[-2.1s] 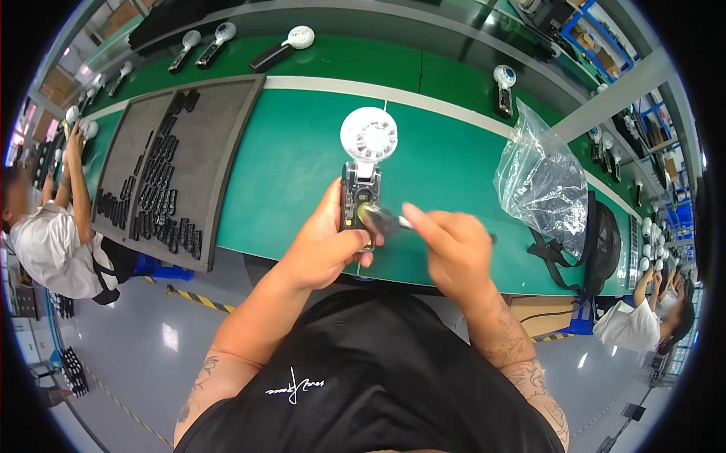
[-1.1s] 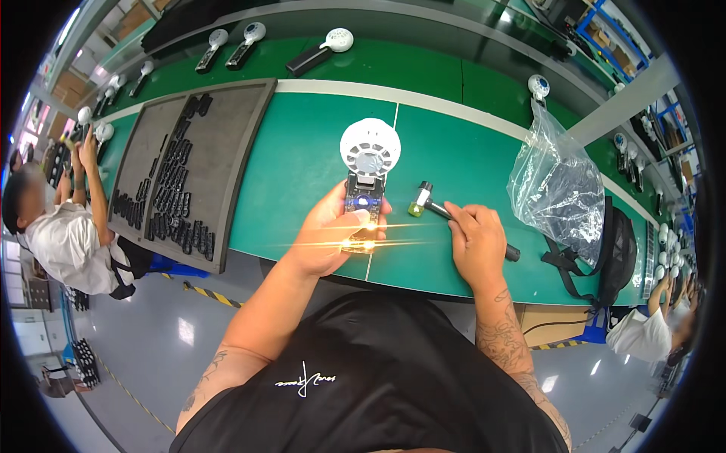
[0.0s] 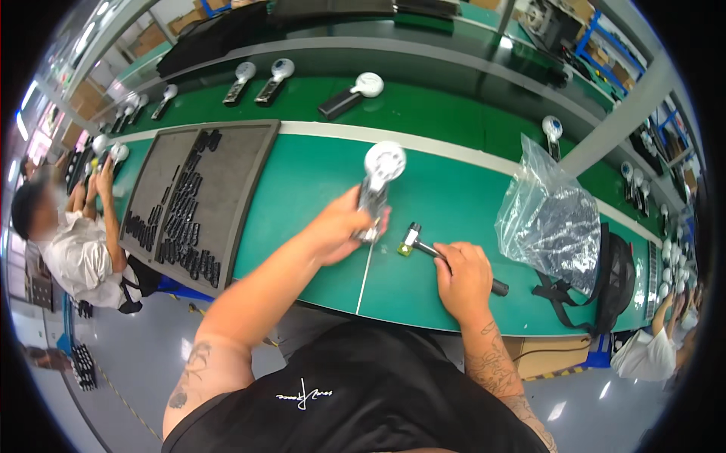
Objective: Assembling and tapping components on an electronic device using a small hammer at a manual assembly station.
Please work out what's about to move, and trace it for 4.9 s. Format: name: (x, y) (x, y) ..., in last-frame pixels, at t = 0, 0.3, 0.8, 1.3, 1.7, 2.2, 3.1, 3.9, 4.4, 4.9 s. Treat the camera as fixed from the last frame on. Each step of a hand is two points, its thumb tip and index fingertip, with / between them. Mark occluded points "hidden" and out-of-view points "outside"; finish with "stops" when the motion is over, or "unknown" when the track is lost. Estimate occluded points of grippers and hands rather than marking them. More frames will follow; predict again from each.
handheld fan with white head and black handle: (378, 190) (555, 157) stops
handheld fan with white head and black handle: (352, 94) (369, 92) (340, 66) stops
handheld fan with white head and black handle: (239, 83) (239, 83) (239, 83) (267, 76) (192, 95) (226, 124) (329, 374) (340, 225) (395, 237) (388, 228)
small black plastic clip: hidden hidden hidden hidden hidden hidden hidden (405, 264) (393, 255) (378, 250)
left hand: (370, 221)/(384, 190) (387, 99)/(371, 72) (347, 93)/(339, 87) (268, 93)/(254, 91) (205, 117)/(204, 113) (228, 146)/(226, 139) (373, 292)/(382, 288) (350, 270)/(362, 229) (388, 279)/(381, 222) (380, 279)/(388, 231)
right hand: (444, 262)/(443, 247) (443, 262)/(442, 247) (444, 261)/(444, 247) (442, 269)/(444, 255) (445, 263)/(445, 250) (449, 262)/(447, 247) (410, 259)/(394, 245) (411, 272)/(416, 239) (389, 275)/(398, 250) (423, 257)/(431, 233)

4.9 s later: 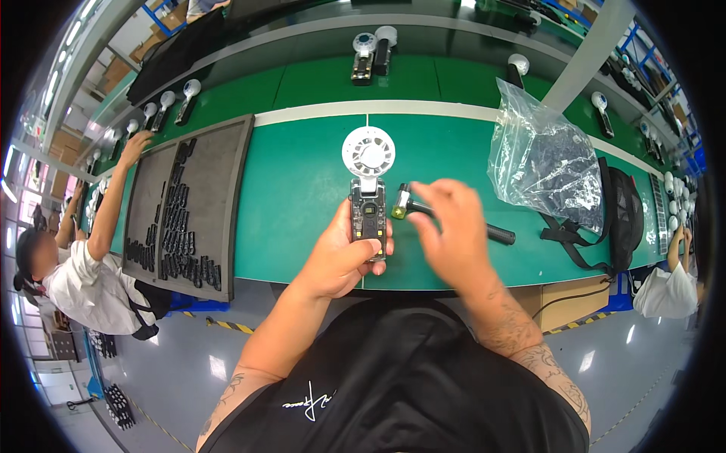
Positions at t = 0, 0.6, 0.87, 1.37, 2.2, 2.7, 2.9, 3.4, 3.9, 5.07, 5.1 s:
small hammer with yellow tip and black grip: (447, 217) (424, 233) (500, 287) (451, 207) (448, 216) (446, 220) (445, 220) (444, 222) stops
handheld fan with white head and black handle: (369, 193) (349, 187) (338, 191) (321, 210) (306, 191) (302, 182) (293, 177) (318, 179) (445, 73) stops
handheld fan with white head, blue center and black handle: (187, 101) (187, 101) (187, 101) (187, 101) (187, 101) (187, 101) (187, 101) (187, 101) (187, 101) (194, 123) (199, 118)
small black plastic clip: (369, 220) (368, 218) (364, 216) (351, 233) (339, 221) (333, 217) (329, 211) hidden hidden hidden hidden
left hand: (375, 249)/(375, 200) (375, 247)/(374, 195) (370, 248)/(369, 194) (355, 226)/(360, 204) (339, 224)/(353, 199) (337, 220)/(348, 192) (334, 217)/(343, 190) (341, 190)/(351, 191) (291, 88)/(278, 77) (193, 144)/(188, 137) (195, 141)/(191, 134)
right hand: (416, 219)/(418, 193) (427, 232)/(422, 214) (441, 245)/(433, 227) (441, 220)/(431, 198) unknown

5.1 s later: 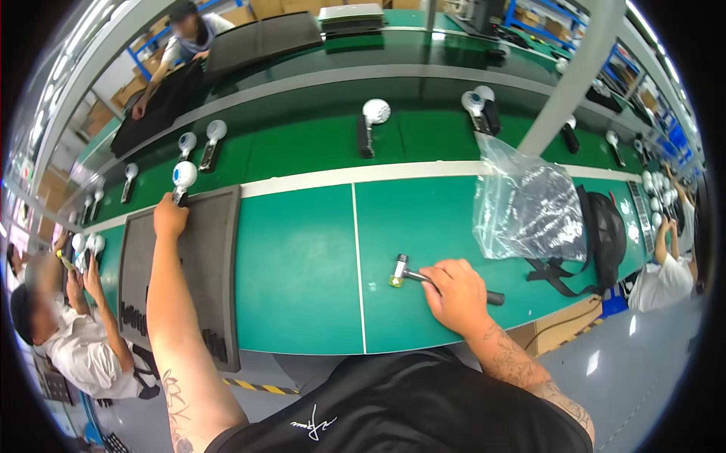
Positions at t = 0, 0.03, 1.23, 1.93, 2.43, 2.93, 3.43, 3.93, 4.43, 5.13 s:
small hammer with yellow tip and black grip: (440, 283) (443, 285) (453, 291) (453, 291) (453, 291) (453, 291) (441, 269) (451, 300) (447, 358) (494, 324)
handheld fan with white head, blue center and black handle: (181, 186) (187, 181) (436, 418) (380, 289) (382, 297) (370, 289) (332, 282) (372, 282) (359, 278) (341, 274)
small black plastic clip: hidden hidden (405, 342) (406, 302) (385, 293) (375, 283) (365, 272) hidden hidden hidden
left hand: (182, 208)/(177, 200) (184, 206)/(179, 197) (402, 363)/(409, 350) (396, 327)/(378, 279) (388, 313)/(365, 266) (398, 298)/(378, 256) (373, 301)/(370, 264) (396, 316)/(389, 279) (367, 310)/(363, 286) (369, 302)/(357, 274)
right hand: (434, 287)/(432, 274) (436, 288)/(433, 274) (408, 329)/(385, 312) (411, 306)/(415, 276) (388, 306)/(390, 281) (410, 293)/(408, 268) (447, 275)/(448, 268) (447, 300)/(433, 290) (442, 344)/(429, 334) (452, 326)/(454, 317)

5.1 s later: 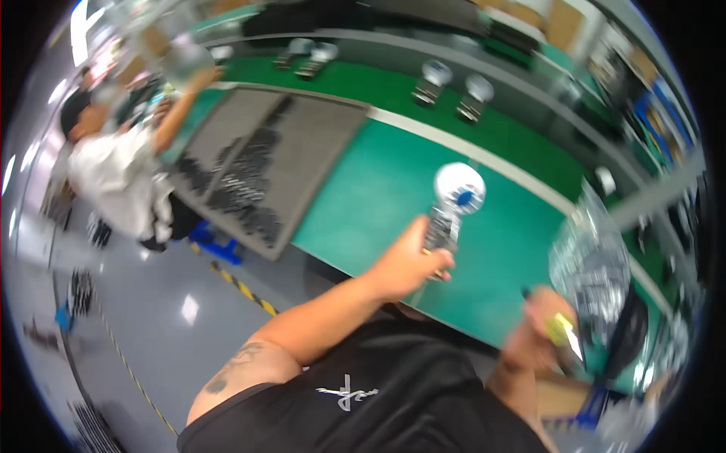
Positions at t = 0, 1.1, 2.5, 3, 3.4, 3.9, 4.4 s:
small hammer with yellow tip and black grip: (552, 323) (469, 290) (488, 298) (484, 297) (482, 298) (486, 296) (486, 293)
handheld fan with white head, blue center and black handle: (449, 215) (454, 228) (454, 211) (481, 95) (400, 75) stops
handheld fan with white head, blue center and black handle: (318, 59) (318, 59) (318, 59) (318, 59) (382, 76) (281, 98) (302, 122)
left hand: (449, 258)/(448, 230) (417, 270)/(440, 224) (427, 239)/(438, 218) (448, 116)/(443, 88) (385, 92)/(373, 81) (276, 115)/(271, 105) (281, 139)/(282, 128)
right hand: (519, 308)/(523, 301) (465, 299)/(461, 280) (480, 289)/(480, 281) (481, 293)/(481, 284) (486, 294)/(486, 285) (491, 292)/(489, 283) (495, 286)/(493, 278)

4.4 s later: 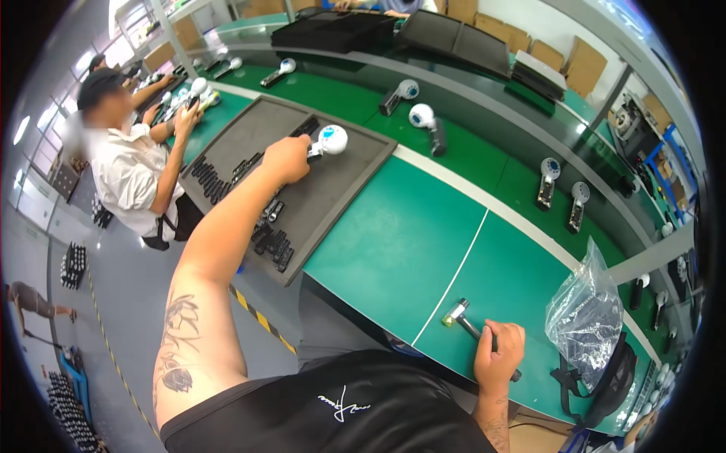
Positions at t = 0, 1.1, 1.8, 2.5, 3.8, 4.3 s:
small hammer with yellow tip and black grip: (480, 337) (492, 345) (492, 345) (548, 361) (514, 361) (485, 314)
handheld fan with white head, blue center and black handle: (319, 147) (446, 264) (478, 292) (467, 280) (459, 277) (451, 285)
small black plastic clip: hidden (484, 331) (447, 305) (439, 289) (437, 292) (424, 300)
left hand: (299, 165)/(301, 153) (427, 287)/(436, 251) (437, 323)/(452, 278) (435, 316)/(448, 276) (418, 325)/(443, 273) (429, 298)/(440, 274)
right hand: (489, 333)/(489, 325) (489, 334)/(492, 300) (439, 318)/(456, 297) (517, 350)/(522, 343) (469, 343)/(468, 316) (481, 322)/(480, 296)

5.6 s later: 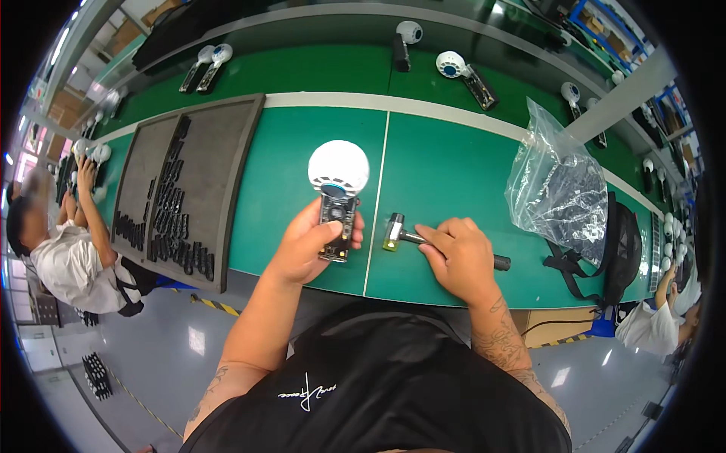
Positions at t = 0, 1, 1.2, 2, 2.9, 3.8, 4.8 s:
small hammer with yellow tip and black grip: (440, 245) (434, 245) (434, 245) (429, 243) (466, 274) stops
handheld fan with white head, blue center and black handle: (337, 198) (299, 44) stops
handheld fan with white head, blue center and black handle: (214, 66) (214, 66) (214, 66) (235, 44) (451, 229) (378, 222) (410, 222)
small black plastic clip: hidden hidden hidden hidden (395, 256) (458, 272) (402, 237)
left hand: (340, 229)/(356, 204) (230, 89)/(228, 86) (196, 127)/(190, 130) (264, 77)/(261, 80) (374, 249)/(381, 239) (368, 267)/(375, 208) (394, 260)/(391, 201)
right hand: (430, 247)/(425, 231) (430, 250)/(425, 233) (435, 254)/(431, 236) (432, 254)/(428, 237) (402, 238)/(381, 223) (463, 277)/(462, 234) (398, 249)/(411, 223)

